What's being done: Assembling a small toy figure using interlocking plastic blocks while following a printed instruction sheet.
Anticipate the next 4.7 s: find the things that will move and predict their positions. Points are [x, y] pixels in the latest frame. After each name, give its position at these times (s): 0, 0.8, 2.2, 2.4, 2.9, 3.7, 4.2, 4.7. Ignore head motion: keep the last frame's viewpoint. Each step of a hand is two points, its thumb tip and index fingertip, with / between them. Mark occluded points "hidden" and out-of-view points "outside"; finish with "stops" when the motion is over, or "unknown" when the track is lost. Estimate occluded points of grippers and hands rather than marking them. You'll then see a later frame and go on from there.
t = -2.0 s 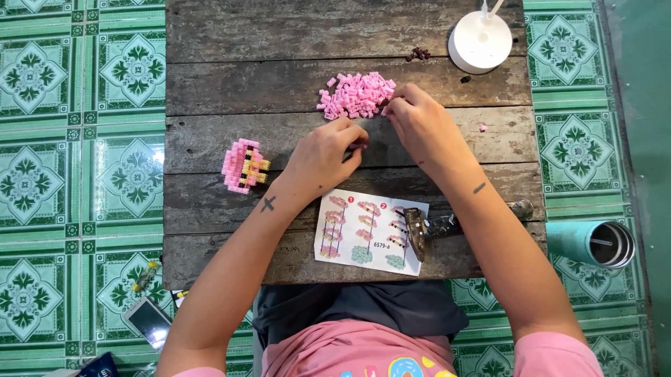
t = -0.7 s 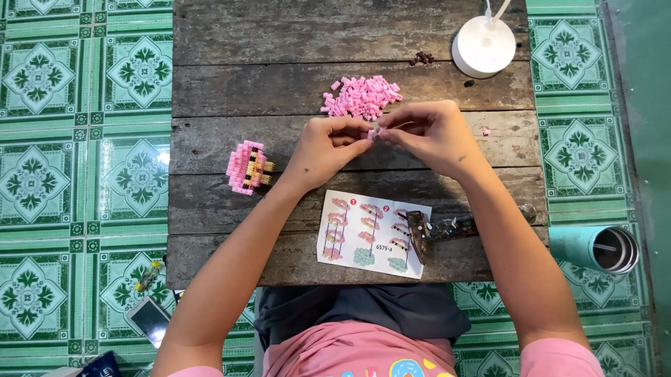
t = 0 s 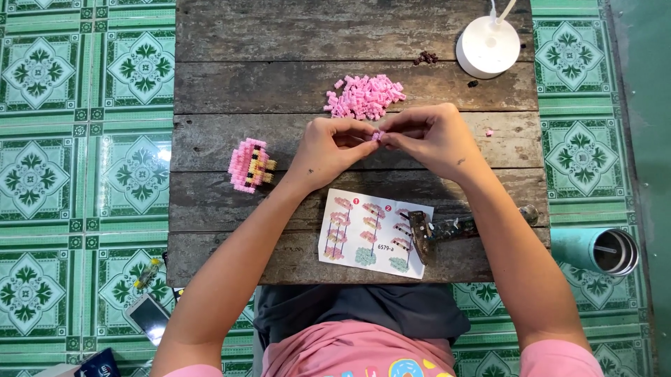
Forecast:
printed instruction sheet: [375, 234] [375, 234] [366, 232] [356, 229] [365, 226] stops
arch-shaped pink block assembly: [377, 136] [360, 165] [362, 242] [351, 243] [368, 243] [369, 239] [369, 239] [372, 234]
left hand: [374, 144]/[375, 129] [362, 167]/[369, 158] [360, 251]/[361, 234] [351, 246]/[352, 233] [369, 248]/[370, 234] [367, 248]/[369, 237] stops
right hand: [387, 136]/[379, 126] [392, 116]/[391, 108] [417, 223]/[413, 213] [420, 229]/[422, 229] [390, 246]/[393, 241] [380, 234]/[377, 236] [381, 235]/[378, 235] [368, 131]/[369, 130]

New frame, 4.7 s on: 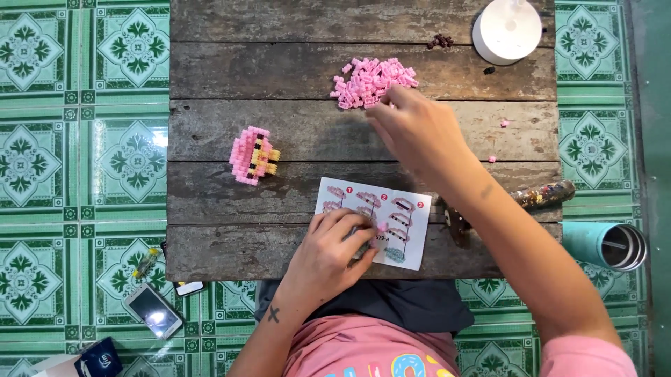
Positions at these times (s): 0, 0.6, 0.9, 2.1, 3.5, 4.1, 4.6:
right hand: [376, 120]/[378, 119] [370, 145]/[373, 139] [410, 222]/[410, 223] [401, 247]/[397, 244] [397, 227]/[391, 227] [401, 136]/[402, 136] [395, 110]/[402, 114]

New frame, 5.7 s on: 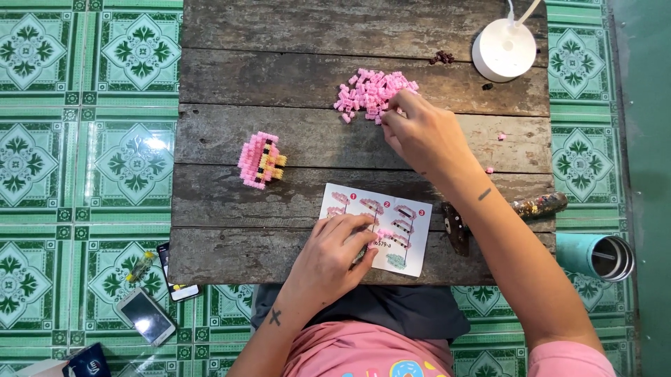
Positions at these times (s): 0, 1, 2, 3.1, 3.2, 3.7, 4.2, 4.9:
small pink block: hidden [380, 138] [380, 138] [378, 138] [379, 146] [385, 187] [392, 229] [388, 229]
left hand: [373, 248]/[374, 240] [372, 248]/[379, 234] [374, 247]/[378, 234] [363, 239]/[368, 228] stops
right hand: [389, 124]/[392, 125] [420, 219]/[416, 212] [398, 242]/[400, 243] [388, 143]/[382, 142] [388, 141]/[386, 144] [407, 253]/[409, 245] [401, 240]/[397, 238] [393, 232]/[390, 234]

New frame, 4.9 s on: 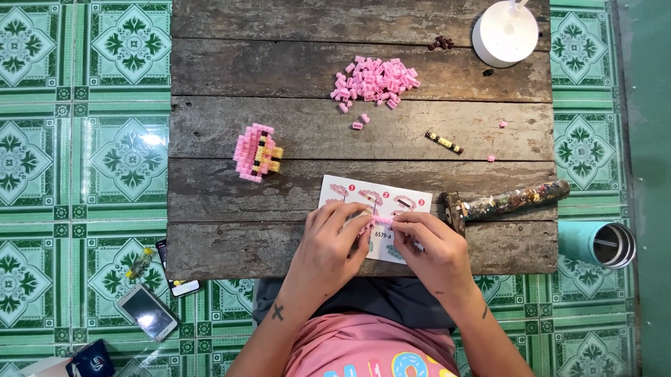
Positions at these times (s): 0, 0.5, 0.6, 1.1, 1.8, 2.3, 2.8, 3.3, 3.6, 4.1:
small pink block: [358, 126] [358, 126] [358, 126] [358, 126] [381, 189] [398, 236] [392, 225] [392, 225] [391, 224] hidden
left hand: [365, 232]/[371, 219] [364, 232]/[371, 219] [366, 231]/[371, 220] [367, 231]/[368, 220] [365, 233]/[370, 215] [374, 248]/[386, 228] [375, 244]/[385, 224] [374, 244]/[384, 225] [375, 244]/[384, 225] [371, 236]/[375, 219]
right hand: [395, 224]/[392, 226] [395, 223]/[392, 225] [397, 224]/[392, 226] [385, 195]/[388, 193] [399, 195]/[398, 191] [406, 253]/[400, 245] [397, 235]/[398, 235] [398, 235]/[399, 236] [399, 235]/[400, 236] [390, 187]/[394, 191]

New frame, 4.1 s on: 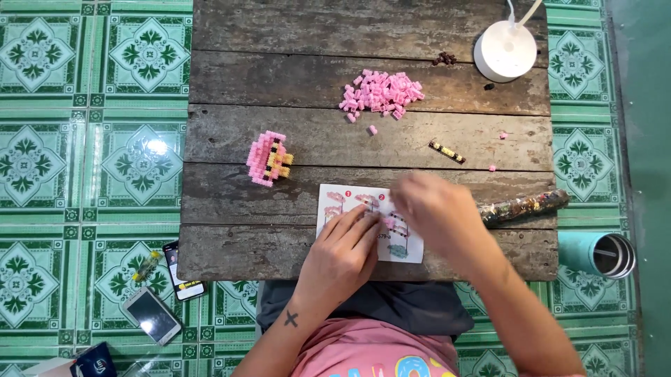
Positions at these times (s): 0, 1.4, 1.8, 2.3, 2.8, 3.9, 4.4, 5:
paint-spattered hammer: [499, 212] [499, 212] [499, 212] [499, 212] [499, 212] [489, 209] [472, 218] [472, 218]
small pink block: [372, 130] [391, 224] [392, 224] [394, 224] hidden hidden hidden hidden
left hand: [377, 239]/[381, 223] [374, 240]/[386, 220] [374, 240]/[386, 220] [358, 247]/[354, 182] [355, 245]/[367, 211] [373, 231]/[374, 223] [358, 156]/[362, 146] [347, 134]/[349, 122]
right hand: [395, 193]/[399, 197] [399, 230]/[393, 226] [398, 234]/[392, 229] [397, 232]/[392, 227] [457, 231]/[445, 209] [421, 240]/[417, 215] [415, 148]/[414, 132] [398, 124]/[396, 114]

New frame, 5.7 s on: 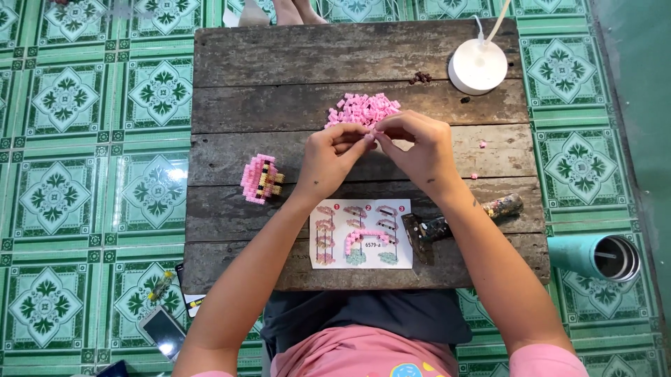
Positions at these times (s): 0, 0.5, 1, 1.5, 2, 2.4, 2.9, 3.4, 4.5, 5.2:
arch-shaped pink block assembly: [367, 234] [367, 234] [367, 234] [367, 234] [367, 234] [367, 234] [373, 234] [366, 231] [365, 229] [381, 235]
small joined pink blocks: [372, 133] [368, 134] [369, 135] [368, 134] [368, 135] [386, 171] [394, 249] [393, 247] [388, 242] hidden
left hand: [371, 141]/[372, 129] [367, 135]/[368, 125] [369, 138]/[369, 126] [368, 138]/[369, 125] [371, 139]/[370, 127] [385, 176]/[385, 165] [358, 236]/[368, 233] [373, 250]/[383, 236] [374, 251]/[383, 235] [364, 254]/[374, 235]
right hand: [379, 135]/[375, 129] [376, 137]/[376, 136] [376, 139]/[375, 137] [377, 137]/[376, 136] [371, 138]/[370, 139] [392, 177]/[390, 175] [396, 266]/[398, 256] [397, 260]/[396, 250] [393, 255]/[391, 249] [434, 171]/[432, 160]

